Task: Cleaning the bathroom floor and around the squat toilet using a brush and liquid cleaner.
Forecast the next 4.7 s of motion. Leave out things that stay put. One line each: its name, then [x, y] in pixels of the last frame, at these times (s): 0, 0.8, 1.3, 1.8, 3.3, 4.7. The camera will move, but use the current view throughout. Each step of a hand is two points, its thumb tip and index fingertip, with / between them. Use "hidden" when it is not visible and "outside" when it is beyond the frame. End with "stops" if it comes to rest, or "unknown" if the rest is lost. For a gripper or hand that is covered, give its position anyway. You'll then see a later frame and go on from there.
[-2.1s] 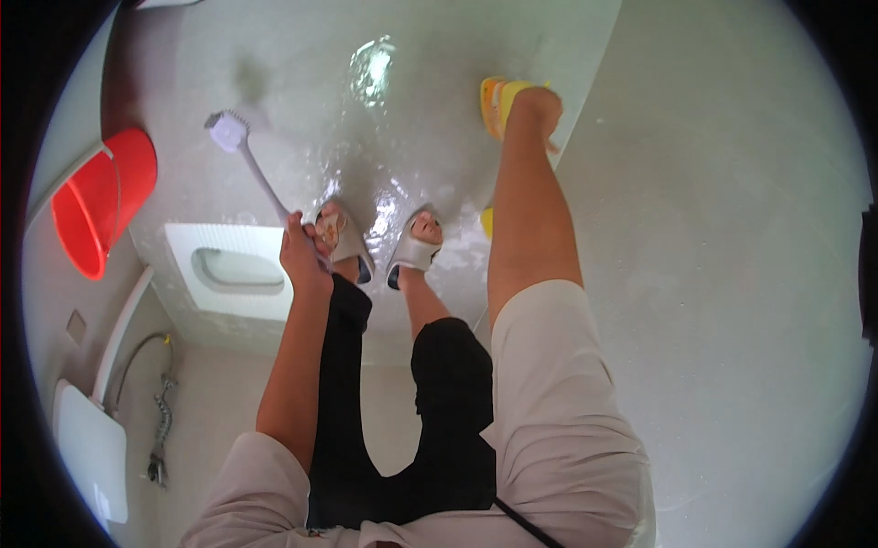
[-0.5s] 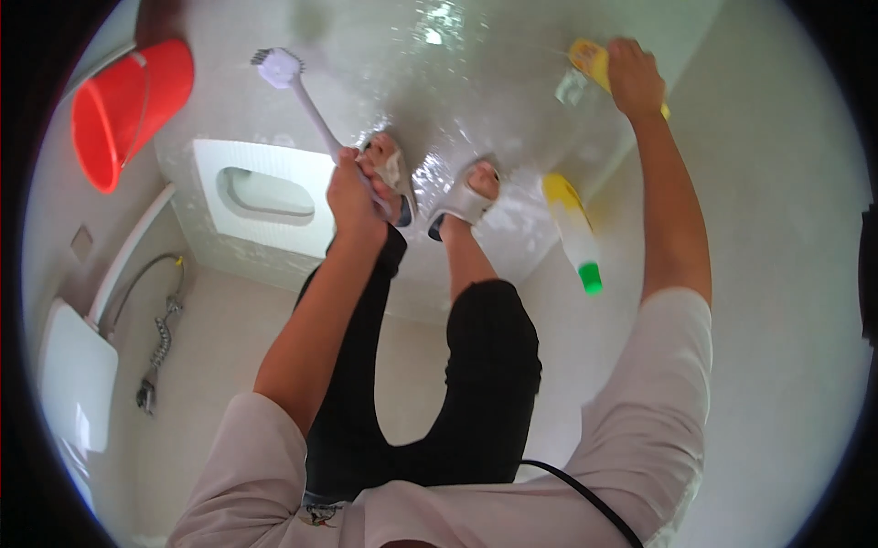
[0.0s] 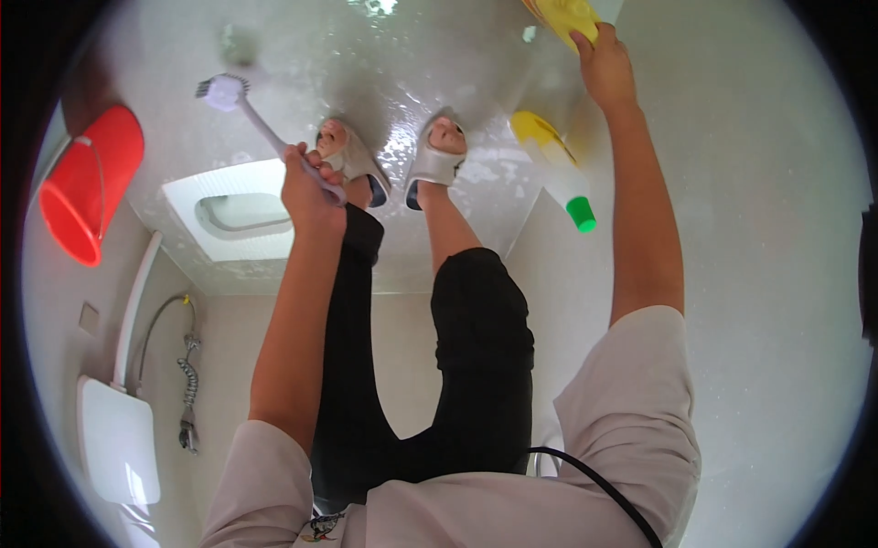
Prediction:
long-handled lavender scrub brush: [268, 133] [334, 128] [432, 76] [410, 88] [443, 76] [237, 97]
small yellow detergent bottle: [569, 19] [503, 218] [526, 242] stops
large white cleaner bottle with yellow label: [551, 162] [551, 162] [551, 162] [551, 162] [551, 162] outside
green bottle cap: [582, 214] [582, 214] [581, 201] [586, 197] [531, 141] outside
left hand: [292, 149]/[307, 146] [321, 150]/[337, 156] [449, 163]/[436, 165] [436, 153]/[422, 153] [452, 147]/[441, 148] [313, 132]/[315, 143]
right hand: [570, 36]/[598, 34] [492, 235]/[498, 238] [560, 203]/[567, 207] [568, 200]/[583, 199] [518, 140]/[516, 138] outside

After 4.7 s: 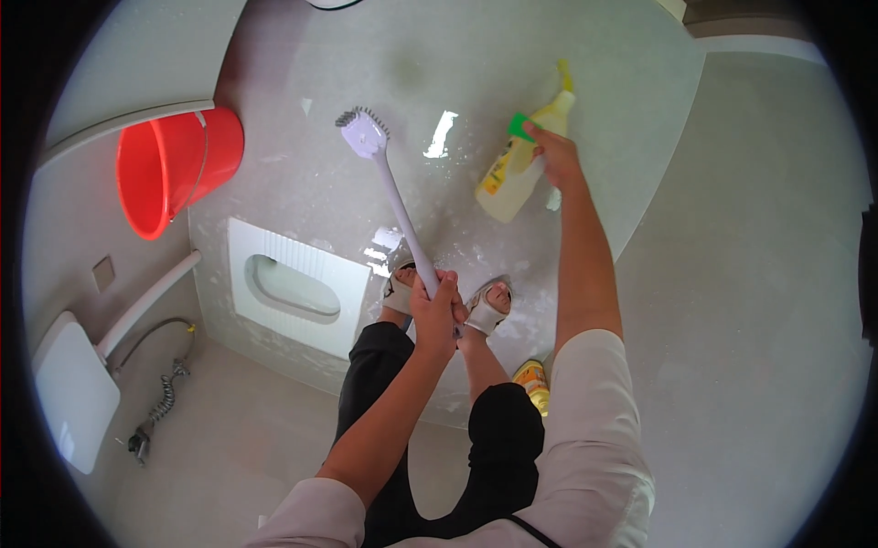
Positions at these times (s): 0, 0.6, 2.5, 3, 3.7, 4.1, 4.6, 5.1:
long-handled lavender scrub brush: [399, 212] [425, 202] [477, 248] [496, 256] [486, 250] [486, 223] [371, 170] [416, 141]
large white cleaner bottle with yellow label: [519, 167] [551, 220] [589, 315] stops
green bottle cap: [523, 127] [523, 223] [566, 348] [607, 346] [605, 350] [610, 355] stops
left hand: [453, 272]/[446, 279] [467, 274]/[458, 279] [484, 298]/[475, 299] [501, 303]/[492, 303] [507, 305]/[499, 305] [521, 307]/[503, 294] [491, 332]/[470, 311] [506, 331]/[501, 311]
right hand: [528, 129]/[528, 135] [523, 227]/[531, 230] [560, 353]/[572, 353] [604, 349]/[618, 355] [599, 356]/[615, 352] [506, 297]/[505, 295] [421, 189]/[439, 177] [454, 169]/[480, 176]

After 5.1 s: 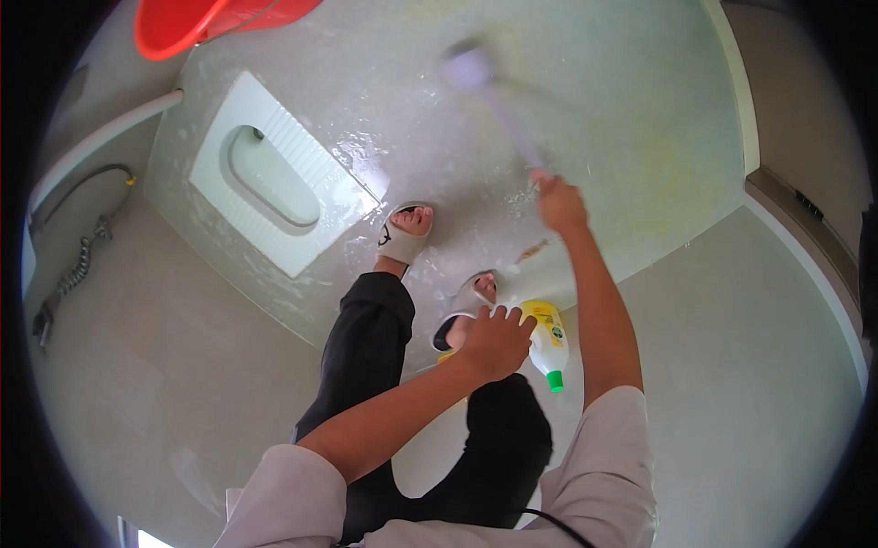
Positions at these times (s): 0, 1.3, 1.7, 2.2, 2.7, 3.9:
long-handled lavender scrub brush: [508, 121] [631, 245] [624, 281] [626, 180] [454, 135] hidden
left hand: [521, 347]/[520, 327] [527, 340]/[532, 330] [510, 365]/[512, 357] [511, 357]/[509, 347] [511, 378]/[513, 351] [512, 393]/[517, 366]
right hand: [532, 173]/[541, 189] [617, 256]/[590, 264] [597, 282]/[573, 290] [601, 200]/[591, 214] [488, 173]/[494, 191] [610, 205]/[598, 221]

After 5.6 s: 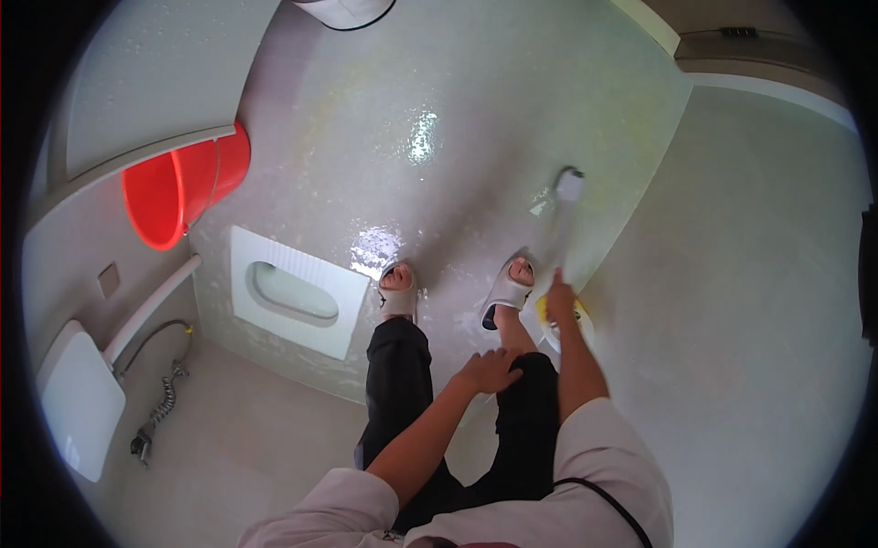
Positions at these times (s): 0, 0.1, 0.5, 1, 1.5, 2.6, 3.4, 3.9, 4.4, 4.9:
long-handled lavender scrub brush: [562, 236] [520, 222] [464, 136] [618, 289] [512, 236] [358, 273] [306, 219] [340, 146] [499, 106] [525, 119]
left hand: [524, 375]/[521, 356] [524, 381]/[520, 361] [518, 372]/[517, 350] [493, 384]/[493, 363] [508, 390]/[509, 370] [473, 390]/[469, 363] [440, 330]/[453, 312] [476, 337]/[473, 309] [514, 313]/[507, 292] [516, 346]/[516, 337]
right hand: [547, 279]/[556, 287] [508, 276]/[514, 279] [479, 174]/[488, 193] [562, 309]/[540, 323] [489, 286]/[499, 294] [376, 287]/[396, 286] [322, 241]/[354, 245] [358, 165]/[396, 175] [509, 125]/[528, 161] [543, 156]/[561, 182]

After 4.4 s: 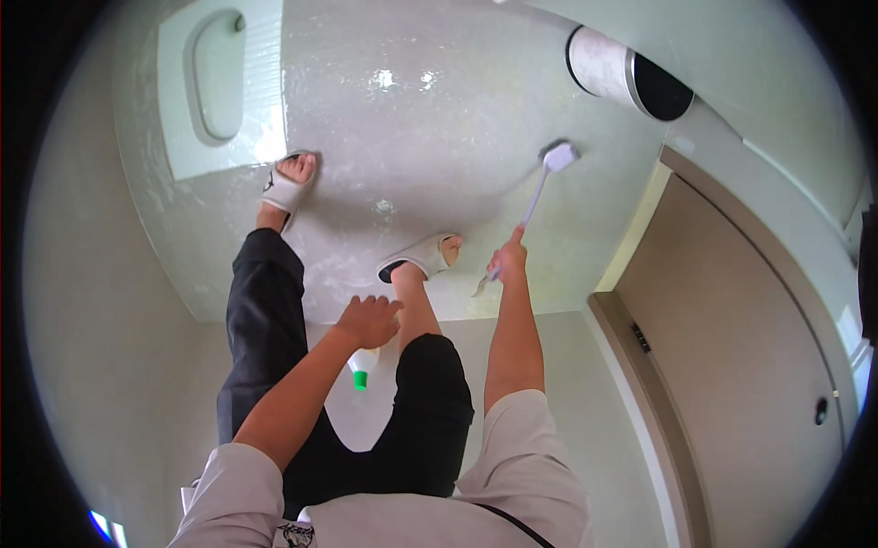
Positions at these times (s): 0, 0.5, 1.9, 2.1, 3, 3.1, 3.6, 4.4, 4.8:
long-handled lavender scrub brush: [532, 205] [519, 217] [482, 327] [443, 315] [416, 302] [419, 287] [451, 207] [528, 220] [348, 169]
left hand: [392, 327]/[394, 304] [360, 342]/[359, 332] [491, 409]/[493, 402] [481, 412]/[482, 406] [342, 380]/[352, 380] [319, 376]/[327, 374] [316, 376]/[325, 362] [335, 361]/[330, 351] [345, 382]/[345, 363]
right hand: [519, 219]/[495, 246] [500, 249]/[481, 265] [471, 336]/[440, 341] [431, 322]/[399, 319] [402, 304]/[370, 303] [402, 297]/[382, 296] [437, 228]/[411, 244] [509, 226]/[483, 241] [359, 206]/[355, 219]

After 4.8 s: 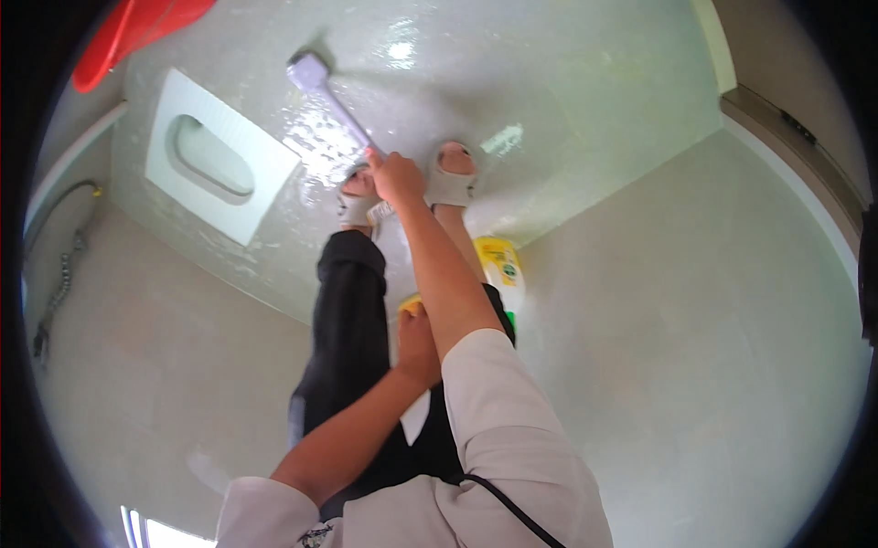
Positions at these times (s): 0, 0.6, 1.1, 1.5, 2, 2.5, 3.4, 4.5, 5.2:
long-handled lavender scrub brush: [348, 123] [469, 119] [575, 178] [412, 136] [459, 157] [516, 218] [492, 183] outside outside
left hand: [457, 336]/[450, 313] [460, 298]/[459, 288] [442, 277]/[446, 270] [448, 303]/[461, 295] [455, 313]/[462, 305] [431, 326]/[437, 321] [424, 314]/[430, 307] [449, 255]/[442, 245] [531, 190]/[517, 186]
right hand: [381, 144]/[399, 160] [467, 171]/[470, 191] [534, 197]/[528, 219] [415, 189]/[428, 192] [437, 210]/[448, 219] [499, 246]/[475, 268] [468, 227]/[458, 254] [419, 8]/[448, 31] outside

